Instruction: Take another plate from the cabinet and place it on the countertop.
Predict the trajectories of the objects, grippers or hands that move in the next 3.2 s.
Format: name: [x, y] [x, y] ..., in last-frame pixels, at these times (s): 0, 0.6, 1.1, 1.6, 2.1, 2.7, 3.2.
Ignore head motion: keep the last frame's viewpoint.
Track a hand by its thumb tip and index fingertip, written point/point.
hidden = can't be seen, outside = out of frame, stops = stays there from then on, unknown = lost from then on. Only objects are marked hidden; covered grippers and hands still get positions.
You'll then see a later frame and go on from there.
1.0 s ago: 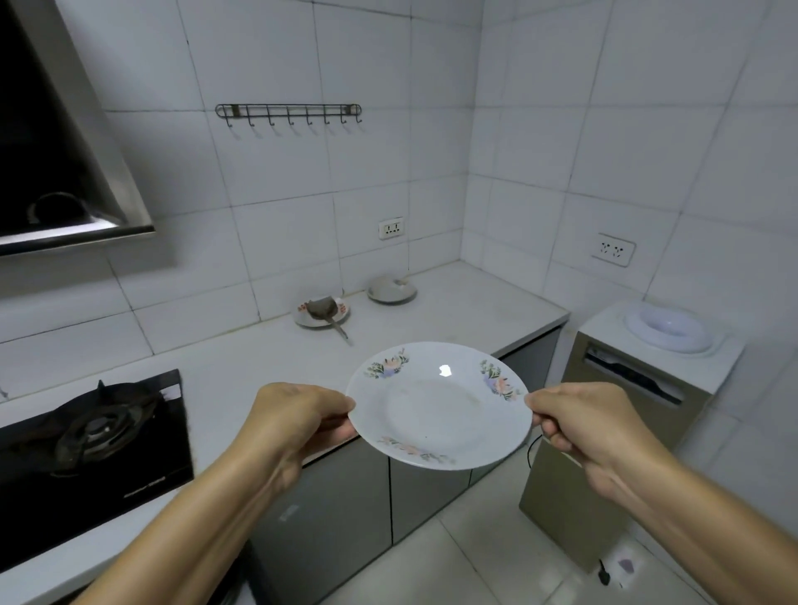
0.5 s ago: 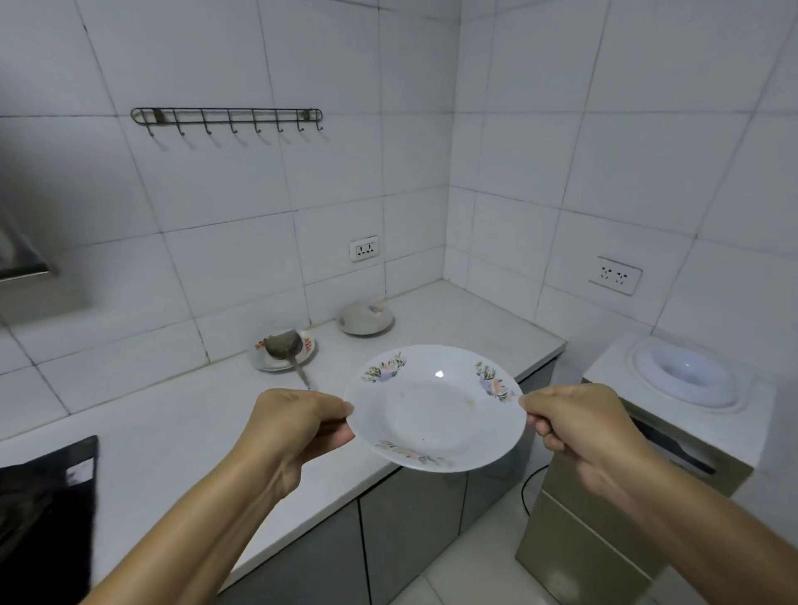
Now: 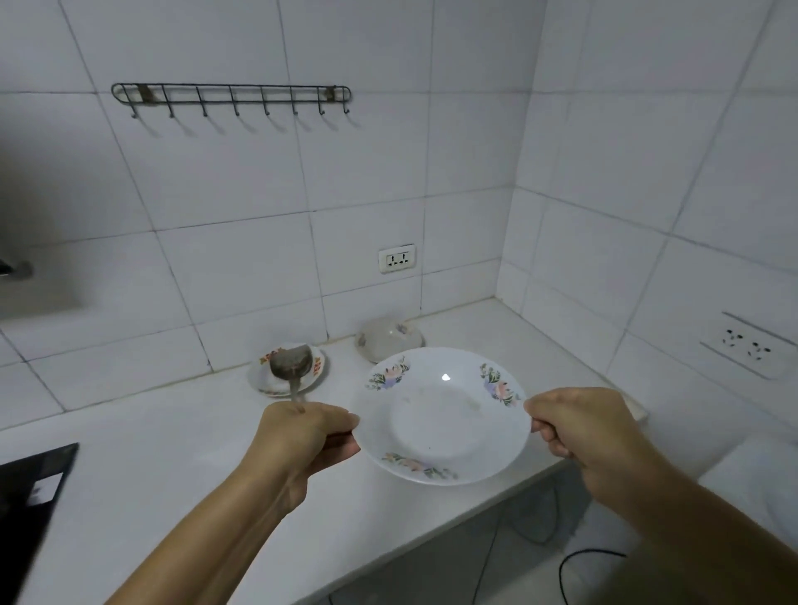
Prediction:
white plate with floral pattern: [441, 415] [412, 329] [400, 319] [390, 330] [388, 335] stops
left hand: [353, 420]/[354, 421] [362, 333]/[360, 333] [362, 330]/[360, 328] [356, 338]/[356, 335] [355, 344]/[355, 340] stops
right hand: [529, 410]/[521, 415] [462, 328]/[458, 330] [438, 316]/[434, 315] [427, 327]/[423, 330] [422, 334]/[418, 334] stops

